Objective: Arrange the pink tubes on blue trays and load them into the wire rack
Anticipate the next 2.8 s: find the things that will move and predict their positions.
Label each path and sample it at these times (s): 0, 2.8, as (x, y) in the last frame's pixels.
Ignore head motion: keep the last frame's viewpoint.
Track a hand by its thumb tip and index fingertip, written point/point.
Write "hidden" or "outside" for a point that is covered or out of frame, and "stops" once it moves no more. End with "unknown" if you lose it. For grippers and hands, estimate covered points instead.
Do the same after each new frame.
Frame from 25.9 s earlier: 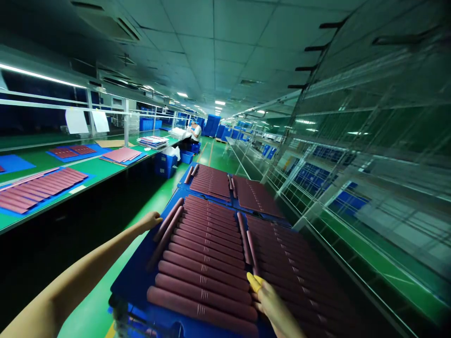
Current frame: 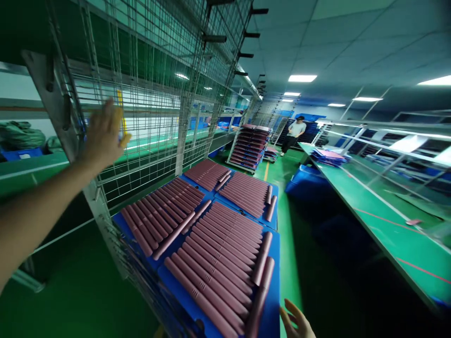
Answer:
blue tray of pink tubes: (222, 263) (161, 191)
left hand: (136, 140)/(123, 113) (146, 194)/(143, 198)

